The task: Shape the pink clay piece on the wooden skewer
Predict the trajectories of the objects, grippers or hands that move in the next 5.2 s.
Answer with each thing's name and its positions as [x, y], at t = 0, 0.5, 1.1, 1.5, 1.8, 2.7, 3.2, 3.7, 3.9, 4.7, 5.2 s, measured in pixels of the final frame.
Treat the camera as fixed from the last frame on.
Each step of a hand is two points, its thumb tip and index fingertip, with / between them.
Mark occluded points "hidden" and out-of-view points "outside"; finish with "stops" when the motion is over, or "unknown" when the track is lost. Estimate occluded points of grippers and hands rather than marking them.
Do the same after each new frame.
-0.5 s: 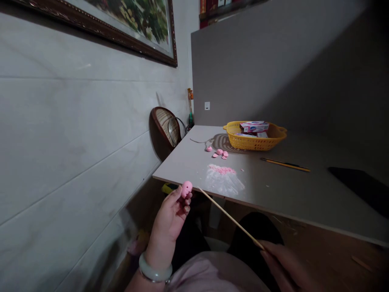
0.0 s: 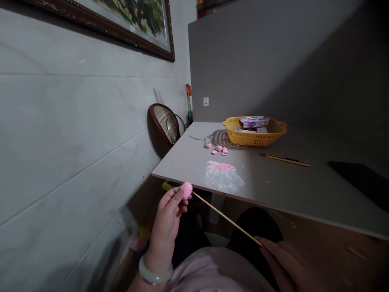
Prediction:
thin wooden skewer: hidden [230, 222] [226, 221] [227, 222] [224, 222] [227, 219] [221, 220] [225, 227] [224, 219] [224, 227] [226, 227]
left hand: [184, 189]/[185, 193] [189, 194]/[189, 193] [190, 195]/[189, 194] [182, 189]/[179, 188] [183, 192]/[182, 195] [190, 194]/[188, 194] [187, 193]/[187, 192] [190, 196]/[189, 196] [188, 193]/[187, 193] [190, 195]/[189, 195] [192, 198]/[191, 198]

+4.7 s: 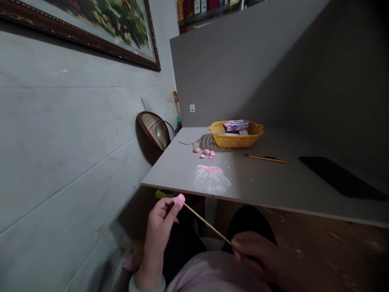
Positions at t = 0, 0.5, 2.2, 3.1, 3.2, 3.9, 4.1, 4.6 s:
rounded pink clay piece with holes: [180, 200] [183, 202] [186, 206] [183, 203] stops
thin wooden skewer: [215, 230] [217, 230] hidden [221, 225] [222, 224] [219, 236] [222, 226] [221, 225]
left hand: [179, 202]/[179, 202] [182, 204]/[181, 205] [186, 205]/[184, 206] [182, 205]/[181, 200] [182, 206]/[181, 201] stops

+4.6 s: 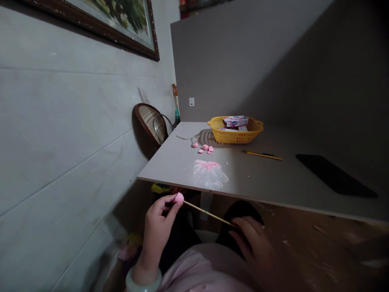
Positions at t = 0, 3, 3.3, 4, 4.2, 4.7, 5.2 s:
rounded pink clay piece with holes: [179, 199] [177, 200] [177, 201] [170, 195] [171, 195] [169, 195] [175, 197]
thin wooden skewer: [218, 218] [216, 220] [213, 220] [206, 218] [205, 219] [202, 226] [207, 230]
left hand: [179, 202]/[178, 198] [177, 200]/[176, 199] [178, 202]/[176, 205] [172, 197]/[171, 196] [170, 196]/[169, 194] [170, 196]/[169, 195] [175, 197]/[174, 198]
right hand: [233, 232]/[230, 231] [244, 247]/[232, 229] unknown

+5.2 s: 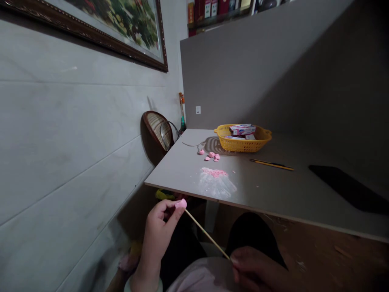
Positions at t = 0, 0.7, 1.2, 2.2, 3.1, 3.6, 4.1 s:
rounded pink clay piece with holes: [182, 204] [180, 202] [182, 202] [189, 208] [186, 205] [184, 204] [174, 198]
thin wooden skewer: [213, 241] [219, 225] [219, 229] [220, 243] [223, 229] [221, 231] [221, 223]
left hand: [181, 204]/[181, 205] [181, 201]/[179, 201] [183, 202]/[182, 203] [188, 208]/[188, 208] [187, 205]/[186, 207] [187, 205]/[185, 207] [170, 196]/[171, 203]
right hand: [230, 252]/[235, 277] [238, 240]/[236, 241] [235, 247]/[236, 255] [230, 248]/[238, 277] [237, 242]/[236, 246] [239, 248]/[240, 260] [246, 251]/[233, 240]

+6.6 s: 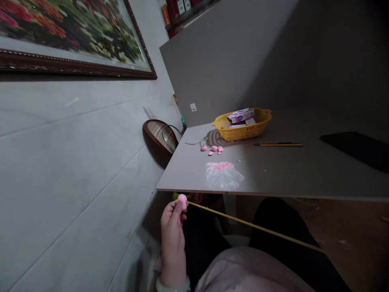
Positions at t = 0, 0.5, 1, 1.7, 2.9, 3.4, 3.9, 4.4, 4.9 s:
rounded pink clay piece with holes: [182, 202] [182, 202] [190, 202] [197, 205] [199, 214] [199, 207] [192, 202] [198, 198] [196, 180]
thin wooden skewer: [250, 225] [252, 226] [236, 216] [238, 225] hidden [238, 233] [233, 230] [234, 227] [233, 214]
left hand: [182, 200]/[182, 206] [182, 198]/[182, 205] [190, 200]/[190, 204] [198, 206]/[195, 204] [199, 220]/[196, 210] [199, 212]/[198, 204] [194, 204]/[192, 202] [200, 197]/[197, 196] [201, 183]/[195, 179]

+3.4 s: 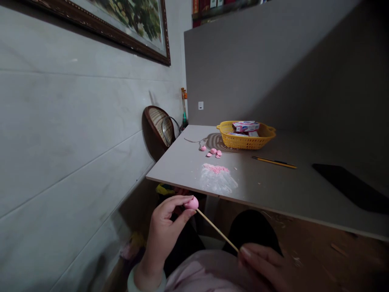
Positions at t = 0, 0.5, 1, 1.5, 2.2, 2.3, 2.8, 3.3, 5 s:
rounded pink clay piece with holes: [192, 204] [184, 197] [192, 194] [193, 176] [196, 184] [194, 184] [193, 189] [192, 192] [180, 190]
thin wooden skewer: [224, 236] [218, 233] [220, 230] [223, 217] [225, 223] [229, 213] [225, 221] [222, 225] hidden
left hand: [191, 208]/[192, 201] [187, 200]/[185, 197] [196, 193]/[191, 193] [200, 180]/[192, 175] [197, 184]/[196, 182] [195, 185]/[194, 183] [194, 190]/[193, 188] [193, 194]/[193, 192] [179, 191]/[178, 197]
right hand: [239, 250]/[238, 263] [234, 245]/[240, 270] [238, 242]/[248, 272] [252, 240]/[256, 264] [237, 233]/[237, 247] [244, 231]/[240, 234] [242, 236]/[239, 244] [237, 238]/[240, 254] unknown

